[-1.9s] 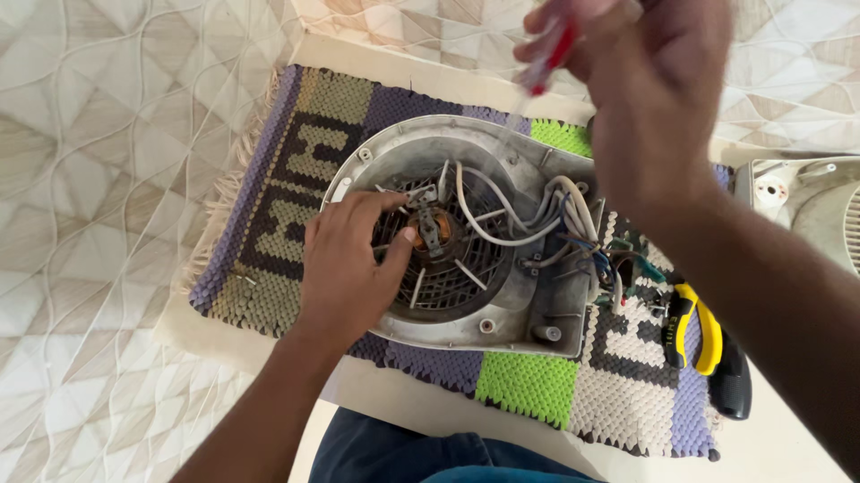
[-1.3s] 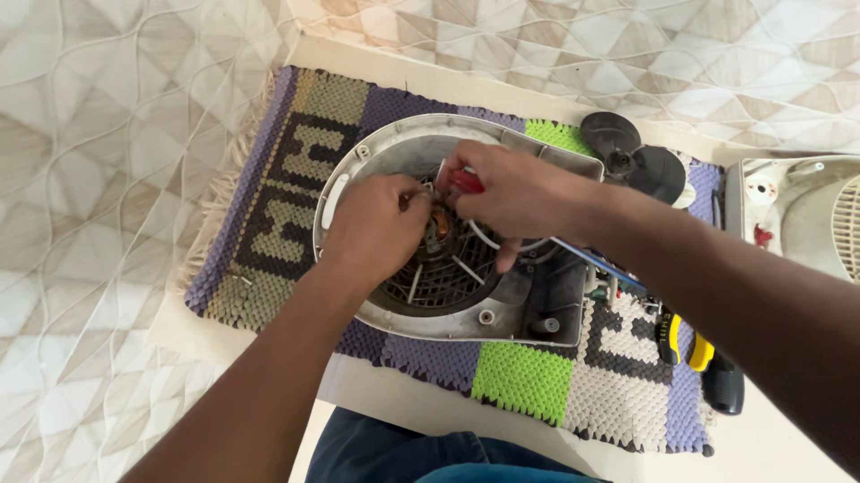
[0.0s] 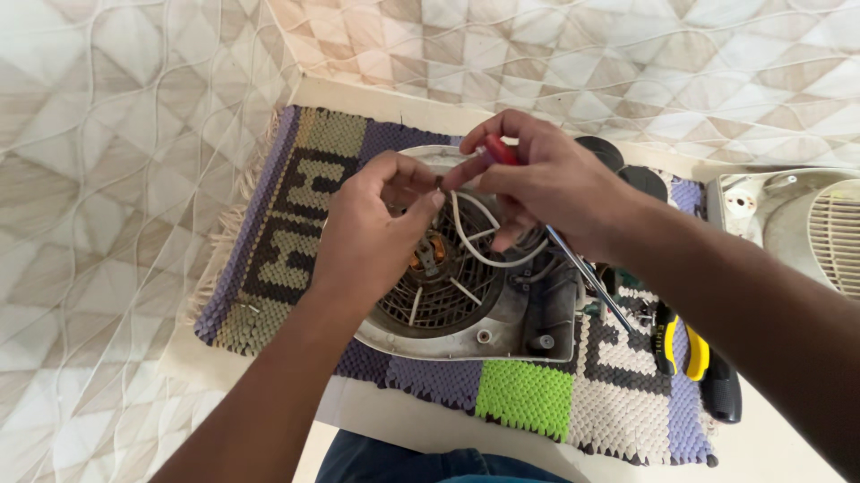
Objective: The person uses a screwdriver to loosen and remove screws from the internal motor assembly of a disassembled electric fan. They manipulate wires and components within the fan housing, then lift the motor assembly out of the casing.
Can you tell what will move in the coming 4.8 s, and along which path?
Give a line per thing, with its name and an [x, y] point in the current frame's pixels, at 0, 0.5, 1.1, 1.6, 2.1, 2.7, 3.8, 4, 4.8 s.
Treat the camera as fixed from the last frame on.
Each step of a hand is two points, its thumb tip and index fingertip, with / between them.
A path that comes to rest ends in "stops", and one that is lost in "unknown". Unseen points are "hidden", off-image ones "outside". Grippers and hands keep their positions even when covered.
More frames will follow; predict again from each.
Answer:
red-handled screwdriver: [544, 223] [604, 236] [740, 342] [729, 363] [531, 177] [385, 168] [387, 182] [386, 181] [375, 184]
small dark screw: [441, 184] [519, 163] hidden hidden hidden hidden hidden hidden hidden
left hand: [439, 195]/[432, 183] [498, 170]/[488, 176] [513, 244]/[491, 281] [429, 257]/[434, 309] [331, 234]/[337, 210] [333, 201]/[344, 179] [366, 205]/[374, 188] [364, 203]/[374, 186] [379, 215]/[401, 195]
right hand: [477, 184]/[469, 152] [521, 176]/[512, 161] [670, 268]/[669, 271] [688, 288]/[689, 303] [557, 91]/[547, 84] [373, 144]/[395, 112] [377, 164]/[396, 126] [377, 164]/[393, 126] [365, 175]/[386, 140]

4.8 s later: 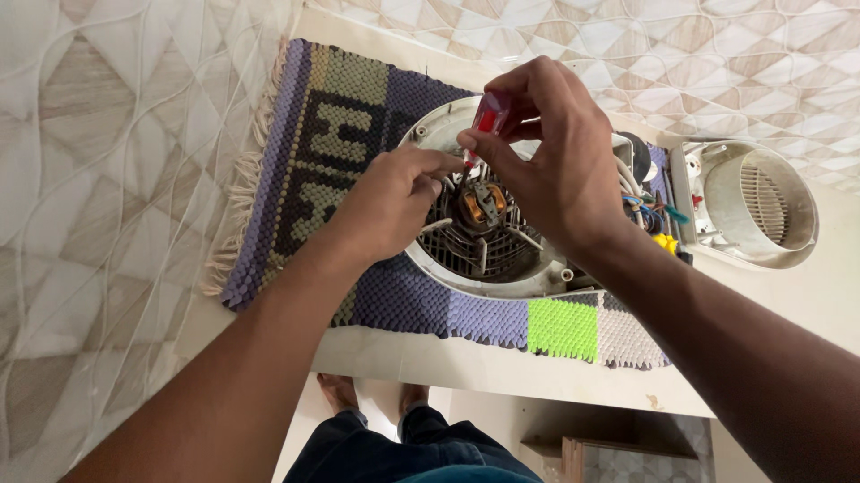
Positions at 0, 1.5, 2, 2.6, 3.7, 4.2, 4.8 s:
red-handled screwdriver: [477, 145] [472, 130] [485, 141] [458, 138] [487, 137] [481, 133] [490, 143]
left hand: [440, 180]/[462, 160] [437, 196]/[450, 159] [437, 205]/[448, 157] [435, 205]/[450, 156] [436, 219]/[438, 125] [441, 220]/[438, 119] [447, 222]/[443, 133]
right hand: [466, 135]/[501, 99] [500, 37]/[463, 75] [520, 22]/[521, 96] [464, 62]/[470, 76] [486, 90]/[505, 84] [506, 85]/[488, 69] [482, 111]/[497, 99]

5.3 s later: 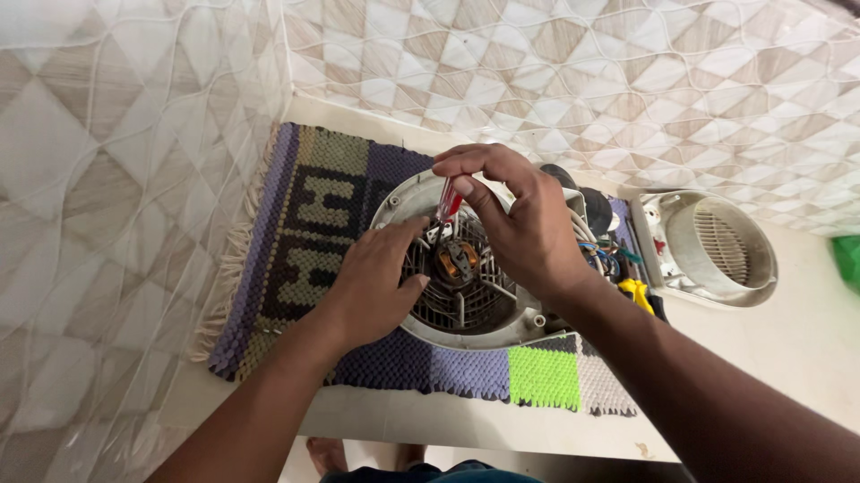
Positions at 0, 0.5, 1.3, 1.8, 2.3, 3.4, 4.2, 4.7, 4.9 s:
left hand: [423, 278]/[421, 215] [418, 263]/[415, 222] [467, 203]/[449, 183] [468, 207]/[449, 179] [458, 221]/[443, 202] [477, 208]/[445, 189] [484, 208]/[442, 186] [477, 183]/[469, 176] [481, 186]/[490, 173]
right hand: [457, 180]/[445, 169] [441, 184]/[439, 177] [469, 183]/[452, 173] [432, 170]/[445, 155] [453, 163]/[439, 128] [453, 173]/[443, 159] [458, 167]/[446, 160] [455, 171]/[445, 157] [453, 174]/[455, 150]

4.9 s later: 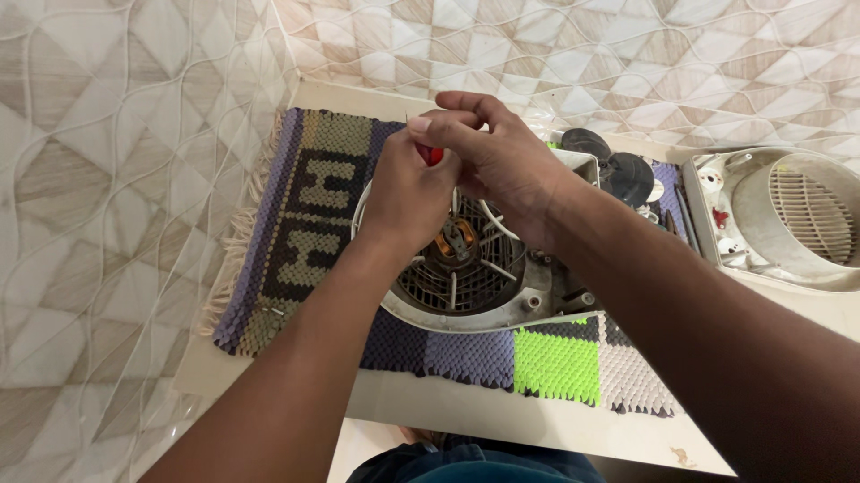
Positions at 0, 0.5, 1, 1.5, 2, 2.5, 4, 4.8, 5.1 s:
left hand: [463, 140]/[477, 125] [444, 159]/[460, 132] [442, 185]/[425, 156] [461, 158]/[447, 136] [453, 162]/[462, 134] [460, 169]/[431, 156] [427, 169]/[431, 139] [455, 159]/[439, 150] [449, 159]/[426, 134]
right hand: [417, 126]/[442, 105] [420, 128]/[450, 100] [409, 130]/[440, 104] [413, 131]/[445, 105] [420, 133]/[448, 113] [420, 132]/[444, 118] [419, 115]/[446, 111] [404, 110]/[426, 98] [399, 129]/[405, 127]

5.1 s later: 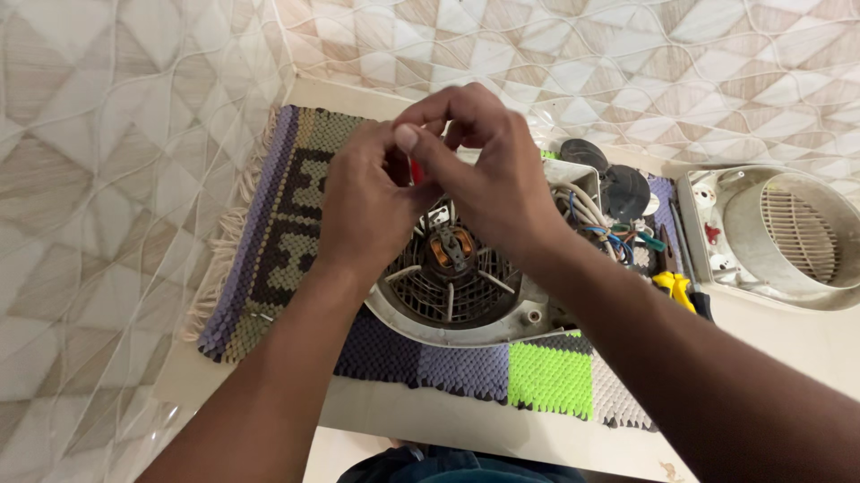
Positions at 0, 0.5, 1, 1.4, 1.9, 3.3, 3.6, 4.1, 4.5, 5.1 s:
red-handled screwdriver: [421, 169] [403, 170] [431, 192] [432, 196] [429, 177] [442, 180] [430, 184] [424, 201] [431, 179] [437, 183]
left hand: [453, 171]/[430, 143] [419, 178]/[406, 161] [429, 202]/[431, 158] [465, 194]/[427, 179] [453, 180]/[441, 167] [450, 199]/[418, 178] [453, 193]/[430, 119] [452, 196]/[423, 141] [454, 183]/[441, 118] [443, 203]/[427, 160]
right hand: [404, 138]/[409, 136] [363, 175]/[388, 164] [438, 176]/[404, 160] [437, 163]/[430, 152] [386, 184]/[416, 169] [413, 188]/[430, 165] [421, 183]/[431, 133] [418, 190]/[444, 169] [436, 167]/[434, 143] [437, 146]/[431, 123]

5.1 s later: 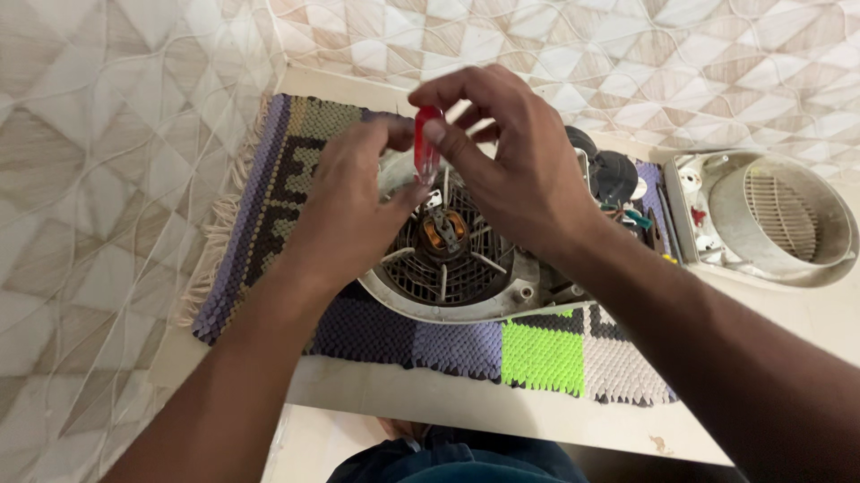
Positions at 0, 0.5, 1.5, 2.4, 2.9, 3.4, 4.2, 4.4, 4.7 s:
red-handled screwdriver: [426, 157] [433, 159] [487, 106] [522, 126] [545, 124] [612, 120] [793, 241] [811, 262] [794, 245]
small dark screw: hidden hidden hidden hidden [426, 179] [469, 145] hidden hidden hidden
left hand: [433, 181]/[416, 139] [402, 230]/[413, 200] [403, 233]/[401, 223] [408, 224]/[413, 212] [427, 179]/[424, 173] [462, 146]/[464, 156] [670, 299]/[657, 295] [642, 290]/[627, 281] [688, 303]/[672, 289]
right hand: [425, 120]/[419, 98] [440, 122]/[430, 97] [509, 68]/[530, 41] [543, 92]/[567, 58] [572, 88]/[600, 50] [705, 103]/[710, 98] outside/[848, 272] outside/[859, 290] outside/[831, 272]

